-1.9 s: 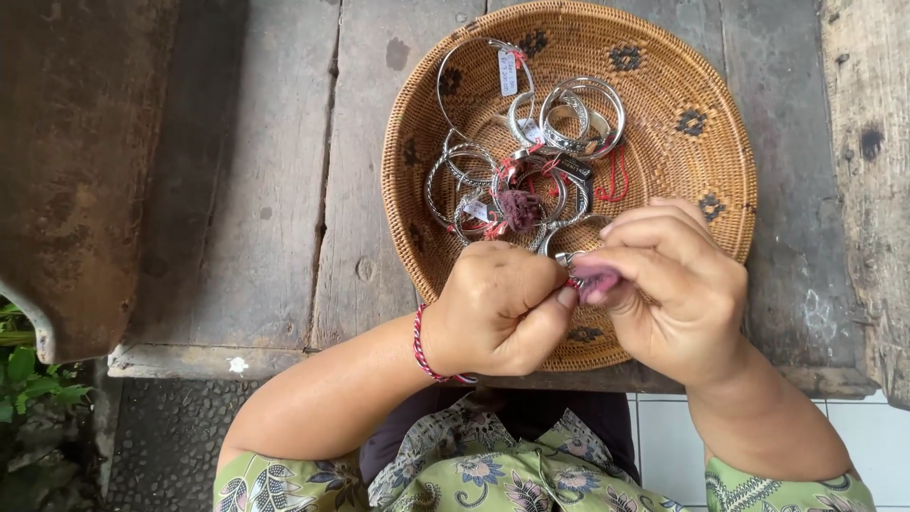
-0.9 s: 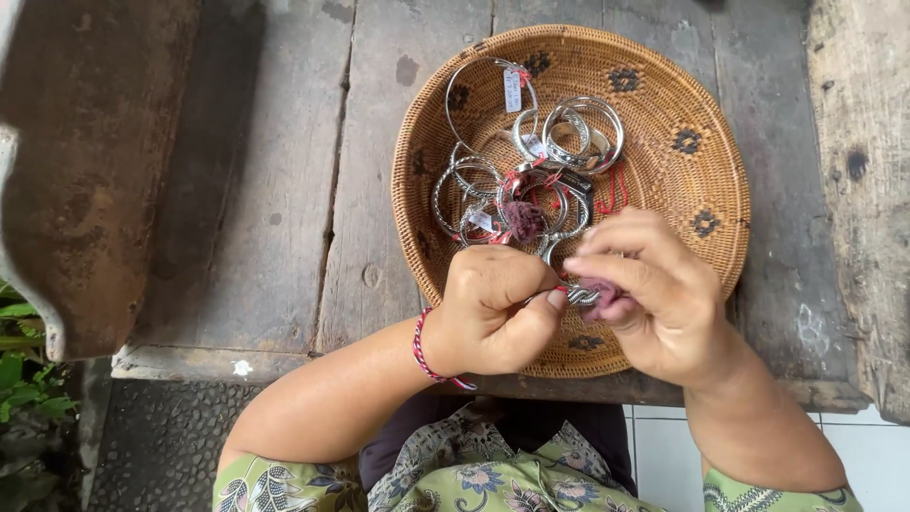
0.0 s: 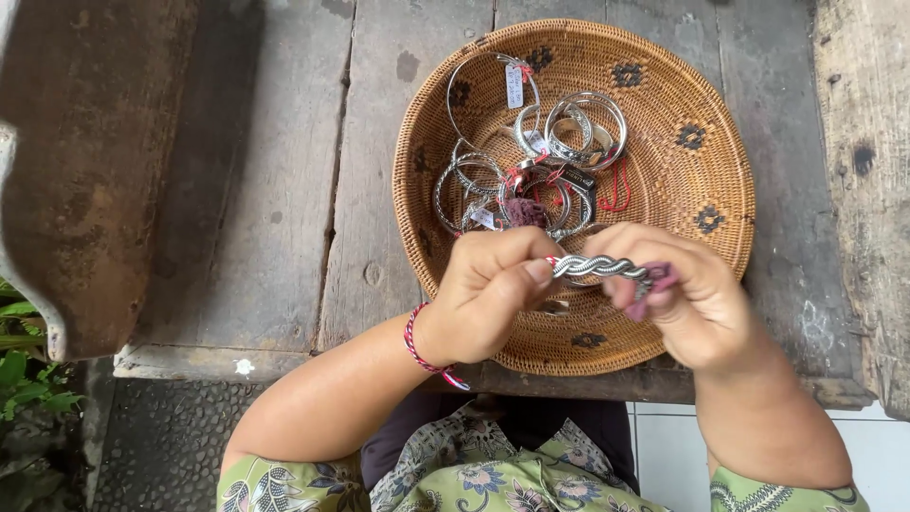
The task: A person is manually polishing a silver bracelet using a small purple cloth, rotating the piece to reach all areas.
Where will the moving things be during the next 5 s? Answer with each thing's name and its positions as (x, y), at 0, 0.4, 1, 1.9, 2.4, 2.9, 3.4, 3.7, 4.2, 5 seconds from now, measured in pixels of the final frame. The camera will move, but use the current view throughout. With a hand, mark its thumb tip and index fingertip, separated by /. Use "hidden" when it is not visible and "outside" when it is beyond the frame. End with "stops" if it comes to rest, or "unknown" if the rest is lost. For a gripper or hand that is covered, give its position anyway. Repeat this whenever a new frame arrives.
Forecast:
twisted silver bracelet: (597, 269) (605, 274) (583, 286) (574, 300) (577, 292) (634, 277) (599, 236) (615, 236) (636, 279) (612, 247)
small purple polishing cloth: (653, 284) (650, 253) (619, 282) (599, 308) (617, 288) (674, 239) (654, 224) (672, 214) (691, 201) (674, 236)
left hand: (548, 264)/(546, 293) (589, 285)/(556, 317) (566, 284)/(536, 311) (578, 314)/(556, 326) (565, 293)/(525, 312) (603, 289)/(554, 307) (577, 257)/(543, 286) (593, 259)/(606, 209) (579, 280)/(598, 281) (577, 276)/(590, 270)
right hand: (656, 296)/(618, 297) (654, 259)/(612, 262) (620, 290)/(579, 268) (617, 317)/(586, 287) (611, 300)/(585, 283) (695, 246)/(647, 236) (652, 223)/(628, 224) (686, 214)/(648, 238) (708, 205)/(660, 196) (695, 243)/(669, 215)

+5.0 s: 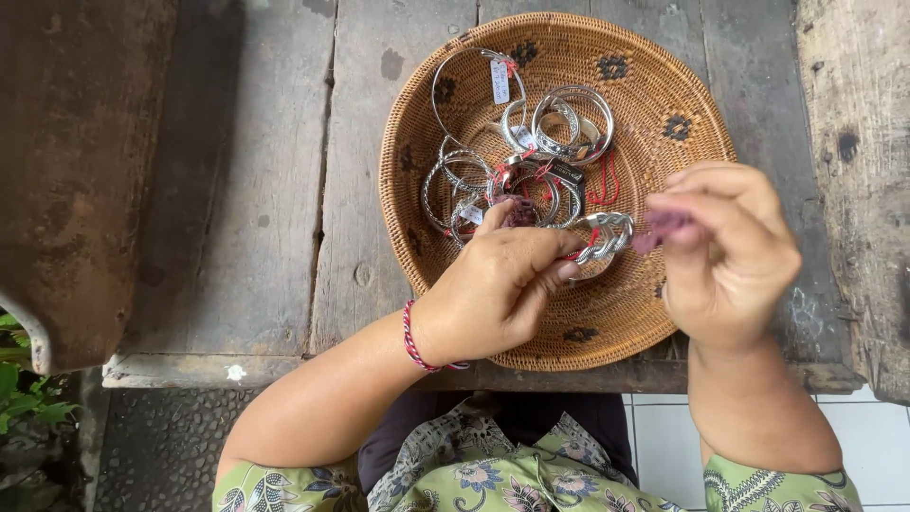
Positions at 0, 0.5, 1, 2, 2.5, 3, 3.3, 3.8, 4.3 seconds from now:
small purple polishing cloth: (661, 226) (637, 214) (649, 205) (640, 254) (615, 226) (592, 257) (629, 255) (634, 223) (625, 242)
left hand: (566, 270)/(579, 263) (566, 277)/(571, 281) (563, 273)/(570, 280) (559, 268)/(575, 267) (567, 272)/(575, 273) (567, 275)/(566, 281) (567, 267)/(578, 261) (565, 274)/(575, 274) (563, 269)/(573, 267)
right hand: (681, 232)/(656, 205) (647, 212)/(635, 223) (671, 203)/(640, 190) (667, 259)/(628, 218) (630, 229)/(609, 218) (601, 265)/(585, 240) (646, 251)/(628, 226) (652, 218)/(627, 211) (644, 244)/(612, 239)

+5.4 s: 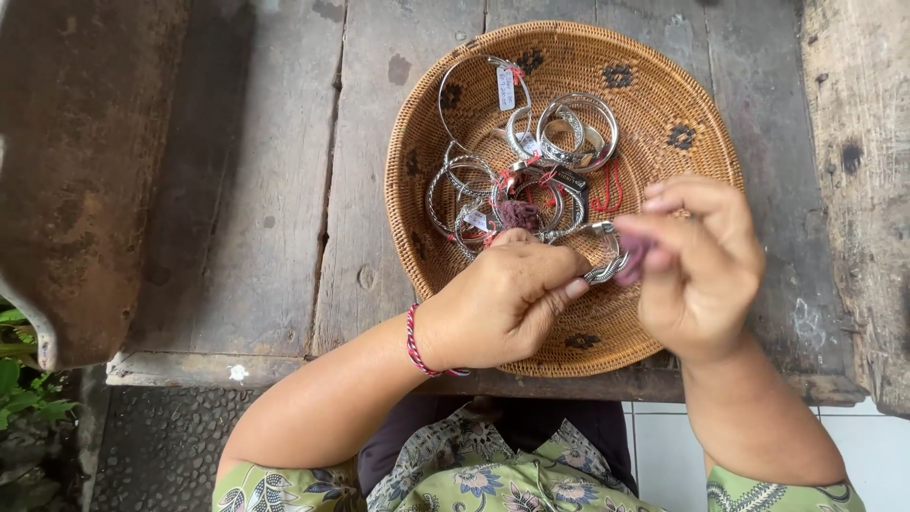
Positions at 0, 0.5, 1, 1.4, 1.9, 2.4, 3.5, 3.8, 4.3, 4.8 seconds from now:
twisted silver bracelet: (600, 253) (590, 231) (593, 240) (596, 248) (594, 249) (595, 247) (585, 233) (599, 256) (585, 234) (590, 232)
small purple polishing cloth: (633, 255) (596, 271) (609, 275) (622, 223) (617, 232) (627, 256) (585, 269) (620, 235) (590, 271) (590, 273)
left hand: (578, 285)/(552, 301) (576, 279)/(553, 298) (569, 278)/(547, 293) (579, 279)/(564, 297) (580, 278)/(564, 297) (577, 275)/(570, 294) (575, 277)/(554, 300) (582, 284)/(560, 304) stops
right hand: (657, 253)/(627, 224) (596, 262)/(588, 243) (610, 252)/(596, 245) (634, 229)/(618, 211) (635, 230)/(611, 213) (647, 258)/(609, 218) (593, 281)/(573, 238) (633, 235)/(613, 222) (597, 283)/(588, 251) (610, 284)/(581, 246)

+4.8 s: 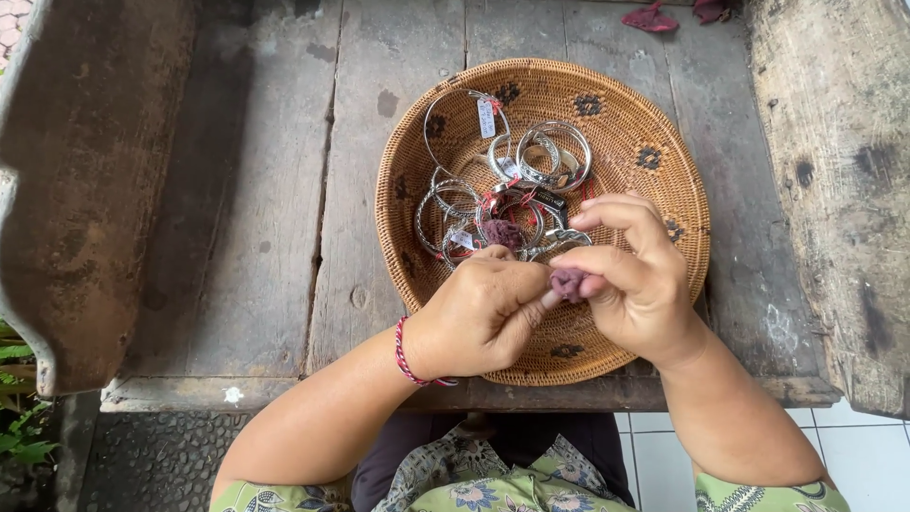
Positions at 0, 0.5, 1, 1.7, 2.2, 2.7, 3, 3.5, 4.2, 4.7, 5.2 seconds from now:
twisted silver bracelet: (564, 245) (572, 281) (555, 259) (572, 266) (570, 264) (577, 267) (551, 252) (568, 246) (576, 259) (580, 264) (577, 272)
small purple polishing cloth: (567, 283) (590, 275) (568, 284) (610, 250) (611, 244) (616, 243) (564, 281) (575, 264) (587, 249) (601, 239) (599, 239)
left hand: (557, 293)/(537, 317) (560, 307)/(553, 324) (560, 300)/(543, 320) (562, 293)/(556, 313) (559, 294)/(550, 312) (562, 299)/(552, 320) (557, 292)/(544, 311) (560, 288)/(558, 301) (558, 291)/(553, 301) (566, 300)/(563, 309) (560, 303)/(569, 311)
right hand: (584, 292)/(558, 258) (608, 268)/(585, 287) (579, 285)/(566, 273) (634, 247)/(597, 235) (628, 248)/(598, 228) (621, 246)/(594, 234) (569, 290)/(548, 256) (586, 274)/(567, 238) (604, 252)/(590, 249) (618, 237)/(597, 232) (610, 227)/(582, 245)

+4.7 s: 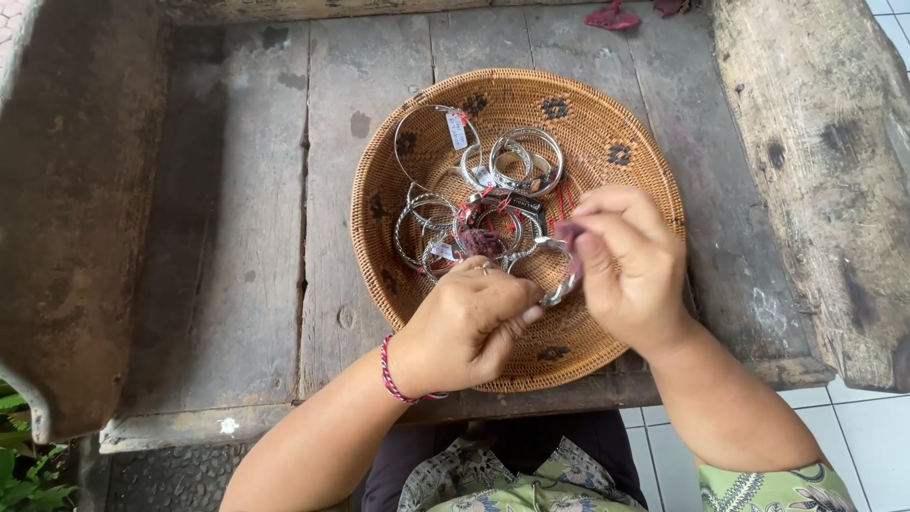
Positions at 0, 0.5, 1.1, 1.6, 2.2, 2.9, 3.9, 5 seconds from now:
twisted silver bracelet: (550, 270) (549, 277) (539, 292) (527, 284) (534, 296) (520, 267) (537, 270) (540, 281)
small purple polishing cloth: (570, 243) (569, 242) (558, 283) (555, 287) (572, 273) (545, 289) (622, 244) (601, 245)
left hand: (538, 306)/(538, 316) (534, 310)/(545, 317) (536, 302)/(543, 289) (527, 302)/(535, 314) (519, 305)/(536, 302) (527, 303)/(530, 312) (531, 311)/(542, 307) (535, 322)/(542, 322)
right hand: (584, 240)/(568, 236) (577, 231)/(554, 249) (562, 286)/(561, 296) (546, 292)/(527, 265) (584, 270)/(552, 288) (553, 292)/(533, 267) (635, 239)/(589, 243) (624, 239)/(574, 232)

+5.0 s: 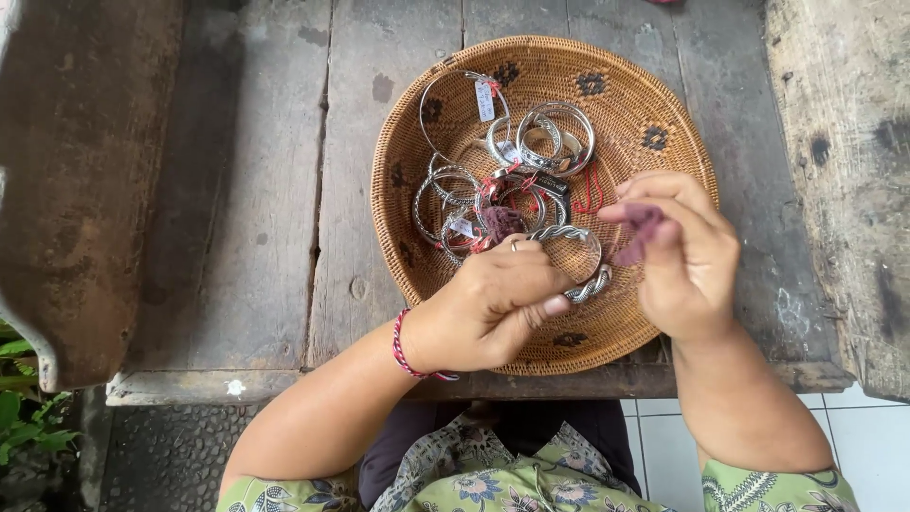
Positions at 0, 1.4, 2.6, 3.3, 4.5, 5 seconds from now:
twisted silver bracelet: (572, 263) (549, 257) (562, 272) (545, 243) (577, 254) (561, 250)
small purple polishing cloth: (638, 230) (586, 250) (603, 278) (572, 278) (639, 214) (557, 184)
left hand: (565, 305)/(569, 306) (514, 255)/(540, 282) (559, 306)/(570, 307) (561, 295)/(544, 306) (543, 265)/(565, 265) (535, 250)/(557, 256)
right hand: (667, 225)/(607, 215) (576, 253)/(572, 264) (607, 285)/(567, 286) (584, 287)/(563, 263) (655, 211)/(593, 222) (566, 171)/(557, 216)

